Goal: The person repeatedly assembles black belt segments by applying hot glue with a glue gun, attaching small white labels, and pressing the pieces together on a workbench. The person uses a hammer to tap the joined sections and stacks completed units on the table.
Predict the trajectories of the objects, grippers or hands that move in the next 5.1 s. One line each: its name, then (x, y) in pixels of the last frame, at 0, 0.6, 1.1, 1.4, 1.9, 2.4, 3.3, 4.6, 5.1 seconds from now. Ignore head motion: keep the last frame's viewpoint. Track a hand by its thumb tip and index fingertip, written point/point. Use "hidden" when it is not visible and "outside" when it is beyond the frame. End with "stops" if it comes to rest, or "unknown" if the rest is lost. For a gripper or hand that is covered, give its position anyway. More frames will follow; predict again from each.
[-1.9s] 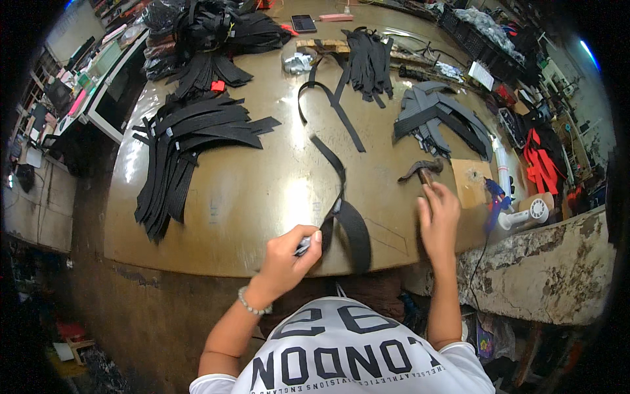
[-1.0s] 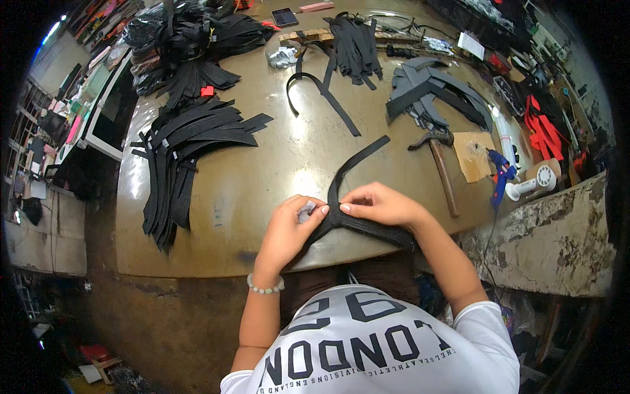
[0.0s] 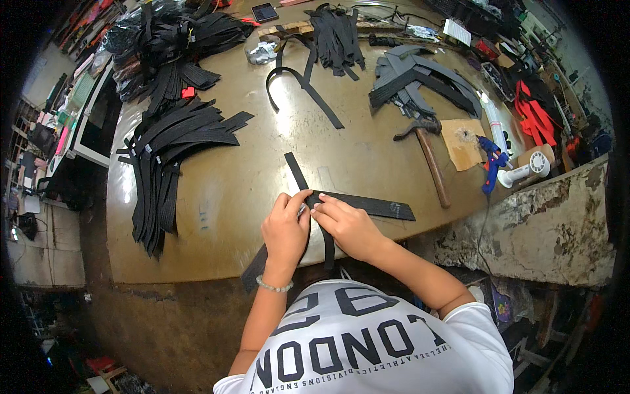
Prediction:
blue hot glue gun: (494, 156) (496, 158) (490, 127) (492, 147) (480, 151) (482, 154) (484, 155) (484, 155) (497, 149)
black Y-shaped strap assembly: (311, 199) (325, 194) stops
bunch of small white labels: (304, 203) (318, 200) hidden hidden hidden hidden hidden (307, 218) (285, 220)
left hand: (304, 207)/(307, 192) (318, 204)/(321, 190) (310, 219)/(314, 198) (311, 223)/(319, 195) (310, 222)/(317, 198) outside outside (322, 209)/(325, 199) (262, 198)/(279, 181)
right hand: (325, 224)/(319, 213) (489, 164)/(505, 169) (482, 135)/(493, 134) (485, 148)/(496, 148) (475, 151)/(478, 156) (477, 157)/(486, 174) (522, 352)/(512, 352) (477, 144)/(493, 145) (485, 142)/(498, 148)

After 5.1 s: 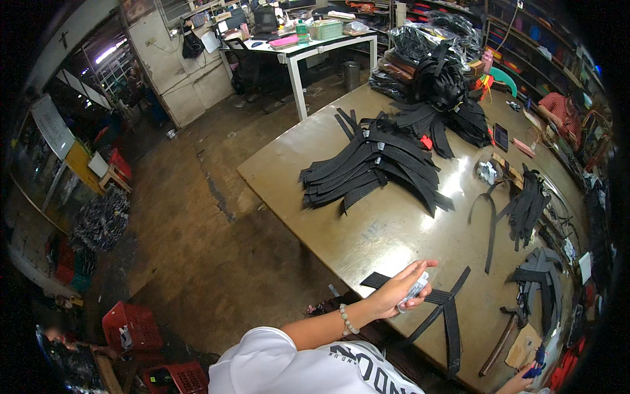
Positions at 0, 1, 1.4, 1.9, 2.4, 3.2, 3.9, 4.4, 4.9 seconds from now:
blue hot glue gun: (537, 363) (533, 331) (484, 302) (480, 309) (485, 332) (525, 366) stops
bunch of small white labels: (415, 290) (426, 295) (425, 301) (425, 299) (425, 299) (421, 293) (447, 304) (440, 308) (439, 313)
small white label: hidden hidden hidden hidden hidden hidden (463, 308) (464, 308) (453, 318)
left hand: (422, 264)/(437, 265) (434, 297)/(436, 291) (434, 301)/(438, 296) (433, 300)/(436, 295) (435, 298)/(440, 291) (435, 283)/(436, 256) (455, 303)/(464, 291) (453, 316)/(457, 308) (450, 319)/(449, 313)
right hand: (532, 358)/(533, 369) (520, 345)/(529, 340) (472, 311)/(485, 303) (467, 318)/(482, 309) (478, 346)/(483, 339) (431, 299)/(433, 294) (472, 310)/(466, 314) (463, 312)/(457, 314) (458, 319)/(456, 315)

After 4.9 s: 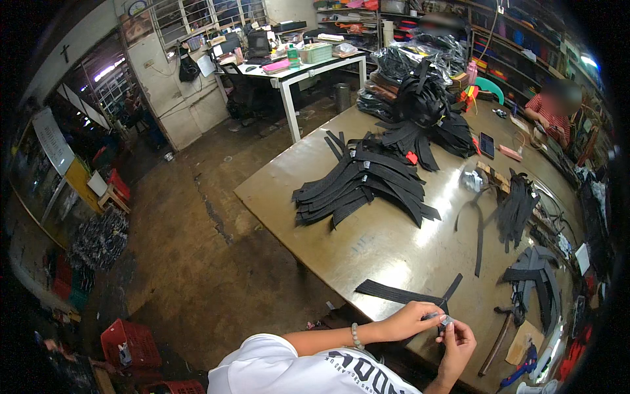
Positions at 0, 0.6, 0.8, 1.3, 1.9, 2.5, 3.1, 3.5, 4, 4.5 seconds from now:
bunch of small white labels: (431, 317) (421, 318) (420, 312) (420, 309) (418, 308) (420, 300) (424, 303) (423, 303) (426, 306) (431, 302)
small white label: (446, 321) (438, 328) (440, 323) (442, 318) (438, 317) (433, 307) stops
left hand: (442, 322)/(442, 317) (434, 327)/(436, 323) (436, 320)/(436, 317) (437, 316)/(438, 312) (436, 315)/(435, 311) (430, 305)/(422, 302) (430, 305)/(428, 300) (430, 305)/(429, 302) (433, 308)/(434, 301) (429, 302)/(439, 293)
right hand: (451, 322)/(449, 319) (442, 328)/(442, 322) (446, 325)/(443, 320) (447, 320)/(443, 314) (442, 317)/(440, 315) (435, 307)/(438, 312) (424, 331)/(439, 328) (444, 308)/(446, 301) (450, 297)/(451, 290) (494, 342)/(498, 344)

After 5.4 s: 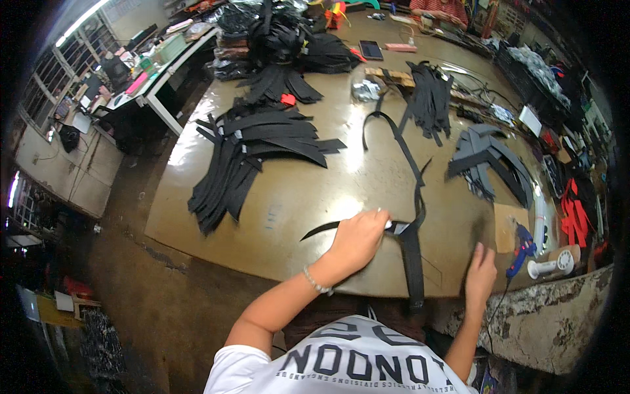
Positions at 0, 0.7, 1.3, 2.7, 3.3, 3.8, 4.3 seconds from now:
blue hot glue gun: (524, 245) (524, 245) (524, 245) (526, 239) (417, 227) (412, 213) (525, 232)
bunch of small white labels: (387, 226) (311, 136) (366, 211) (353, 295) (357, 296) (353, 297) (344, 298)
long narrow black strap: (399, 135) (399, 135) (396, 168) (380, 213) stops
left hand: (376, 225)/(382, 217) (324, 133)/(322, 129) (379, 217)/(371, 215) (368, 299)/(368, 289) (369, 299)/(368, 291) (367, 298)/(364, 291) (360, 301)/(359, 288)
right hand: (479, 246)/(479, 255) (491, 286)/(496, 258) (405, 258)/(392, 257) (516, 240)/(525, 241) (412, 237)/(426, 223) (421, 221)/(430, 204) (519, 216)/(516, 222)

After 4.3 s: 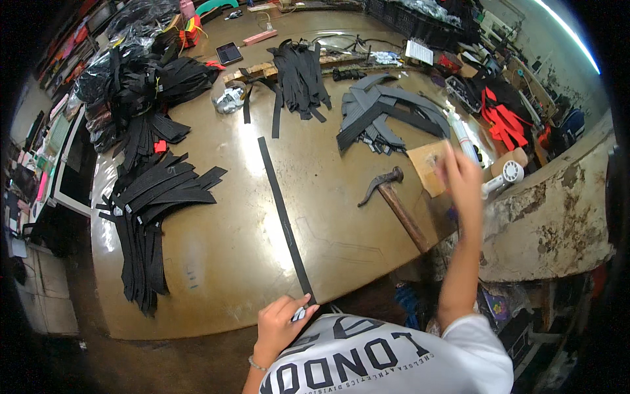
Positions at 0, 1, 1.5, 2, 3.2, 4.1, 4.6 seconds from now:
blue hot glue gun: (453, 169) (453, 185) (453, 185) (453, 185) (315, 216) (427, 169) (460, 175)
bunch of small white labels: (298, 314) (303, 309) (304, 311) (280, 262) (284, 255) (279, 263) (280, 274)
wide black V-shaped strap: (380, 107) (289, 231) (291, 232) (289, 233) (291, 235) (291, 240) (293, 248)
left hand: (315, 309)/(306, 299) (319, 305)/(310, 296) (319, 306)/(311, 298) (290, 260)/(287, 251) (286, 255)/(280, 238) (283, 257)/(279, 245) (287, 265)/(283, 256)
right hand: (440, 153)/(440, 159) (296, 228)/(293, 214) (297, 234)/(295, 222) (297, 234)/(293, 230) (321, 225)/(328, 198) (421, 183)/(426, 176) (385, 152)/(389, 148)

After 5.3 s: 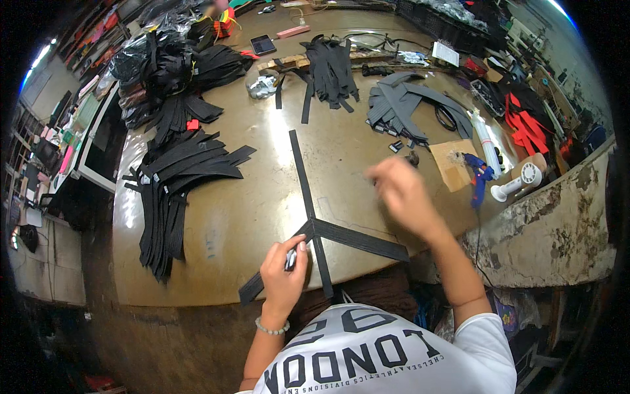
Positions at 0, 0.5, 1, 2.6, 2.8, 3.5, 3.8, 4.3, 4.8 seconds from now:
claw hammer with wooden handle: (411, 165) (411, 165) (411, 165) (411, 165) (411, 165) (392, 184) (339, 219) (403, 182) (411, 187)
bunch of small white labels: (290, 259) (309, 269) (291, 237) (308, 240) (293, 243) (293, 250) (294, 249) (316, 250) (342, 250)
long narrow black strap: (308, 205) (308, 205) (308, 205) (307, 204) (306, 206) (307, 208) (305, 197) (317, 206) (326, 195)
wide black V-shaped strap: (314, 228) (314, 228) (313, 226) (316, 225) (313, 227) (314, 227) (316, 227) (328, 232) (330, 216)
small black-and-white label: hidden (328, 261) (304, 228) hidden (310, 231) (310, 229) (310, 229) (322, 232) hidden
left hand: (306, 247)/(302, 240) (326, 268)/(319, 263) (305, 233)/(298, 230) (316, 239)/(308, 221) (308, 232)/(306, 217) (298, 241)/(295, 233) (297, 243)/(293, 235) (323, 247)/(313, 243) (343, 243)/(334, 240)
right hand: (381, 183)/(371, 173) (335, 266)/(322, 251) (342, 234)/(340, 229) (326, 221)/(323, 211) (341, 251)/(322, 234) (393, 194)/(400, 192) (341, 240)/(353, 232) (406, 192)/(410, 180) (337, 223)/(338, 226)

